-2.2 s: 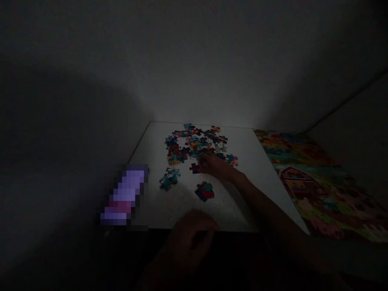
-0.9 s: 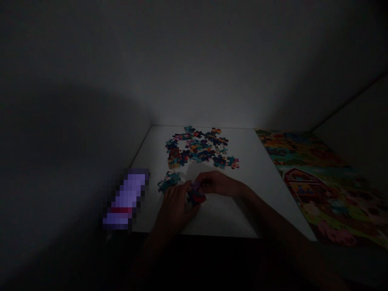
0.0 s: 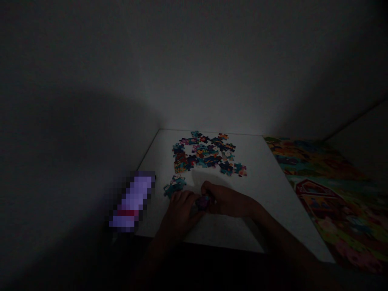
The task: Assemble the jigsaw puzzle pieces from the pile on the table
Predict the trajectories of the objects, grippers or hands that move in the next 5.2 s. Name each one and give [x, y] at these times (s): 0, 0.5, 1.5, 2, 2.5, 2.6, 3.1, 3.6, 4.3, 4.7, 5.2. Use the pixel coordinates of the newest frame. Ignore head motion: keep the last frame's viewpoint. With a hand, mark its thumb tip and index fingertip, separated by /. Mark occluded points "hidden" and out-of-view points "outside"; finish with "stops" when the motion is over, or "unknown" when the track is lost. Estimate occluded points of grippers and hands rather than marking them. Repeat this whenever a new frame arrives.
stack of colorful puzzle pieces: [203, 202] [204, 204] [211, 183] [213, 179] [219, 168] [221, 165] [223, 163] [215, 168] [217, 170] [217, 170] [216, 167]
left hand: [200, 211]/[200, 199] [185, 180]/[185, 170] [188, 178]/[198, 172] [178, 168]/[181, 162] [198, 171]/[193, 159] [199, 169]/[196, 157] [216, 181]/[207, 164] [212, 174]/[207, 160] [215, 175]/[214, 163] [211, 171]/[214, 166] [209, 170]/[206, 158]
right hand: [207, 211]/[204, 199] [209, 215]/[205, 200] [208, 186]/[208, 185] [210, 184]/[209, 182] [210, 175]/[209, 168] [213, 169]/[211, 163] [218, 163]/[219, 165] [215, 175]/[212, 167] [216, 176]/[219, 169] [215, 171]/[212, 169] [216, 167]/[214, 164]

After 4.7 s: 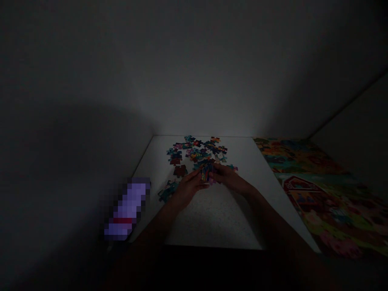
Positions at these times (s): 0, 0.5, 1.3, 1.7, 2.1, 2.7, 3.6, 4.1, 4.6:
stack of colorful puzzle pieces: [209, 172] [208, 170] [209, 170] [209, 172] [207, 174] [212, 187] [215, 181] [214, 172] [213, 174]
reddish brown puzzle piece: [180, 171] [180, 171] [180, 171] [180, 171] [180, 171] [180, 171] [171, 161] [171, 161] [167, 161]
left hand: [203, 174]/[206, 168] [201, 173]/[199, 161] [200, 170]/[195, 170] [204, 172]/[201, 173] [206, 174]/[205, 173] [197, 177]/[200, 174] [172, 162]/[169, 156] [173, 166]/[171, 158] [190, 174]/[187, 167]
right hand: [207, 174]/[205, 172] [208, 169]/[207, 167] [210, 169]/[209, 167] [207, 174]/[206, 171] [205, 177]/[203, 171] [216, 192]/[212, 191] [215, 187]/[212, 183] [211, 178]/[211, 176] [205, 175]/[208, 176]

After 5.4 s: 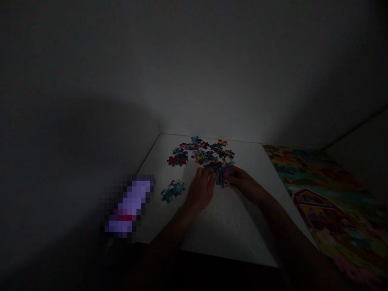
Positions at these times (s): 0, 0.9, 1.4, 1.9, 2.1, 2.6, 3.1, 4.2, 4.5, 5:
stack of colorful puzzle pieces: [226, 175] [223, 188] [231, 170] [238, 169] [238, 169] [228, 174] [223, 180] stops
teal and white puzzle piece: [169, 195] [169, 195] [169, 195] [169, 195] [169, 195] [169, 195] [169, 195] [183, 210] [185, 212] [181, 204]
left hand: [213, 175]/[215, 172] [193, 167]/[195, 159] [195, 165]/[194, 159] [194, 168]/[191, 161] [213, 179]/[205, 169] [215, 179]/[210, 172] [206, 193]/[204, 177] [178, 221]/[179, 206] [179, 221]/[183, 206] [175, 212]/[179, 198]
right hand: [223, 174]/[221, 172] [226, 193]/[219, 188] [228, 177]/[228, 168] [232, 172]/[234, 164] [232, 172]/[233, 167] [226, 178]/[225, 172] [223, 181]/[223, 177] [225, 194]/[221, 188] [222, 190]/[219, 182] [224, 191]/[220, 183]

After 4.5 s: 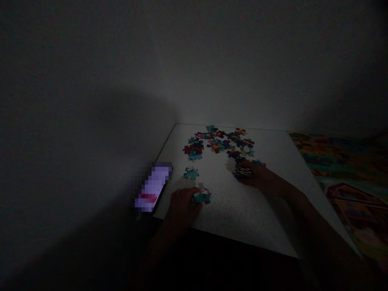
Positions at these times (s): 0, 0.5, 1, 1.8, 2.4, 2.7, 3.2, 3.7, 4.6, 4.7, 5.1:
stack of colorful puzzle pieces: [243, 171] [242, 172] [272, 150] [271, 150] [271, 150] [262, 158] [250, 164] [266, 159] [270, 173] [283, 162] [285, 171]
teal and white puzzle piece: [202, 196] [198, 189] [195, 165] [192, 165] stops
left hand: [196, 205]/[200, 192] [192, 196]/[196, 184] [191, 168]/[191, 161] [240, 169]/[238, 160] [218, 160]/[217, 150] [243, 169]/[238, 161] [245, 173]/[245, 163] [232, 164]/[236, 160] [225, 162]/[225, 155] [222, 162]/[225, 154] [260, 168]/[257, 159]
right hand: [240, 179]/[236, 171] [241, 179]/[237, 172] [264, 154]/[269, 151] [267, 152]/[268, 149] [266, 152]/[266, 149] [257, 159]/[257, 159] [250, 171]/[250, 163] [263, 158]/[260, 151] [270, 182]/[262, 173] [275, 169]/[276, 164] [285, 180]/[281, 174]

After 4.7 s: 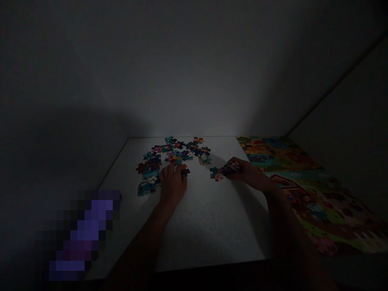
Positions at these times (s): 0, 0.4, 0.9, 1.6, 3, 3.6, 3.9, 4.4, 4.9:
stack of colorful puzzle pieces: [231, 168] [235, 175] [232, 174] [234, 163] [224, 167] [231, 167] [229, 168] [229, 166] [229, 165]
teal and pink puzzle piece: [216, 173] [217, 173] [214, 175] [217, 181] [217, 181] [216, 181] [209, 174] [172, 177] hidden
left hand: [181, 177]/[184, 167] [216, 177]/[213, 167] [217, 180]/[211, 171] [205, 169]/[201, 161] [214, 165]/[209, 162] [219, 189]/[214, 176] [206, 179]/[208, 167] [172, 175]/[175, 171] [205, 151]/[204, 146]
right hand: [226, 176]/[227, 171] [236, 184]/[233, 179] [231, 183]/[229, 179] [229, 167]/[229, 165] [222, 164]/[218, 164] [228, 173]/[228, 161] [227, 175]/[231, 170] [229, 173]/[230, 169] [226, 170]/[229, 168]

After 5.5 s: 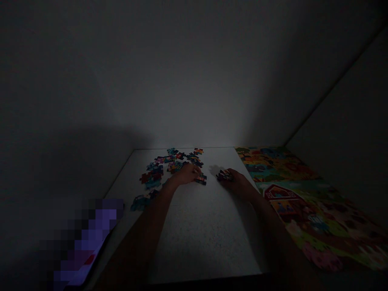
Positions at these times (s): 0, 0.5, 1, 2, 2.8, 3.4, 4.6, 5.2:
stack of colorful puzzle pieces: [224, 175] [226, 174] [225, 173] [223, 171] [220, 173] [213, 183] stops
left hand: [196, 174]/[199, 174] [203, 171]/[204, 166] [183, 169]/[183, 164] [193, 175]/[192, 168] [193, 174]/[192, 167] [204, 187]/[214, 179] [190, 171]/[192, 167] [202, 177]/[206, 174]

